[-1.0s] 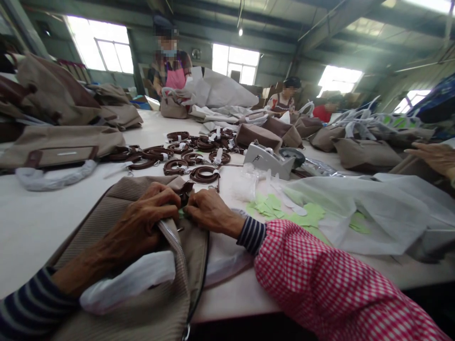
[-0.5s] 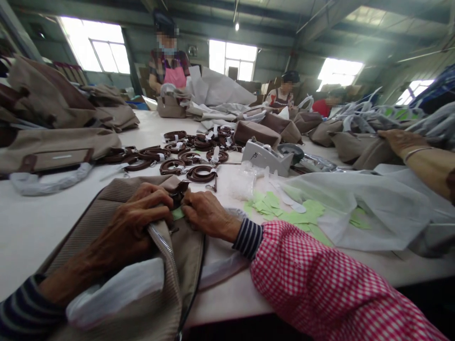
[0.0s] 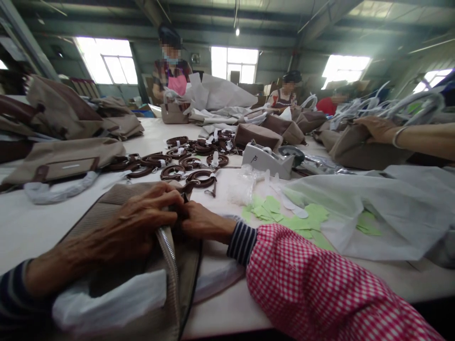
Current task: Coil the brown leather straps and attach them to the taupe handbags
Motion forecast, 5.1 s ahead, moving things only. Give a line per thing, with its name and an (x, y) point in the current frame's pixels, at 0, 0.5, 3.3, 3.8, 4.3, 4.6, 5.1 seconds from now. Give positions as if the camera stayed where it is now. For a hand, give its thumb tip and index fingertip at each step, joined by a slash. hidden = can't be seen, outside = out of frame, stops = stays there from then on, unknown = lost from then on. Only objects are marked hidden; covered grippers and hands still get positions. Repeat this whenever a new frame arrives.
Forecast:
taupe handbag with wrapped handles: (124, 265) (125, 269) (130, 255) (122, 272) (127, 262) stops
left hand: (165, 228)/(174, 231) (161, 224)/(170, 230) (175, 204)/(172, 208) (165, 205)/(188, 204) (175, 200)/(176, 206) stops
right hand: (173, 229)/(174, 228) (173, 228)/(174, 226) (181, 209)/(177, 209) (252, 187)/(250, 188) (253, 208)/(255, 216) (254, 247)/(248, 256) (258, 223)/(261, 231)

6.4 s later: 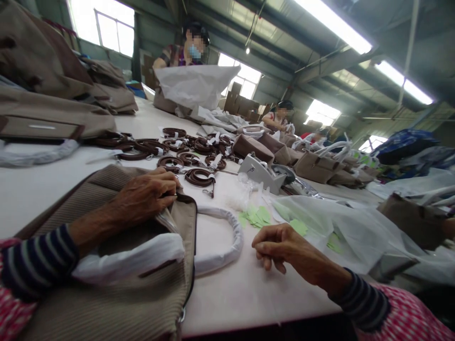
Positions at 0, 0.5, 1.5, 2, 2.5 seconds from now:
right hand: (256, 249)/(256, 251) (208, 196)/(206, 198) (220, 190)/(220, 196) (227, 202)/(228, 208) (216, 194)/(212, 195)

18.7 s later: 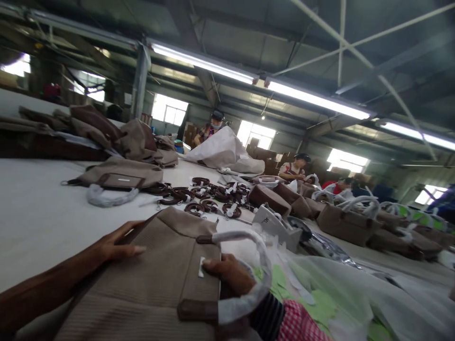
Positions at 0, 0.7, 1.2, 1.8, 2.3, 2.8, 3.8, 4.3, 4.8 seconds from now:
taupe handbag with wrapped handles: (149, 282) (203, 266) (205, 211) (207, 170) stops
coiled brown leather strap: (201, 181) (201, 181) (201, 181) (201, 181) (201, 181) (197, 178) (188, 232) (189, 226) (185, 232)
left hand: (146, 241)/(147, 222) (164, 251)/(170, 235) (173, 162)/(169, 157) (158, 216)/(160, 213) (157, 217)/(159, 216) (158, 218)/(161, 215) (190, 237)/(185, 240) (190, 233)/(186, 243) unknown

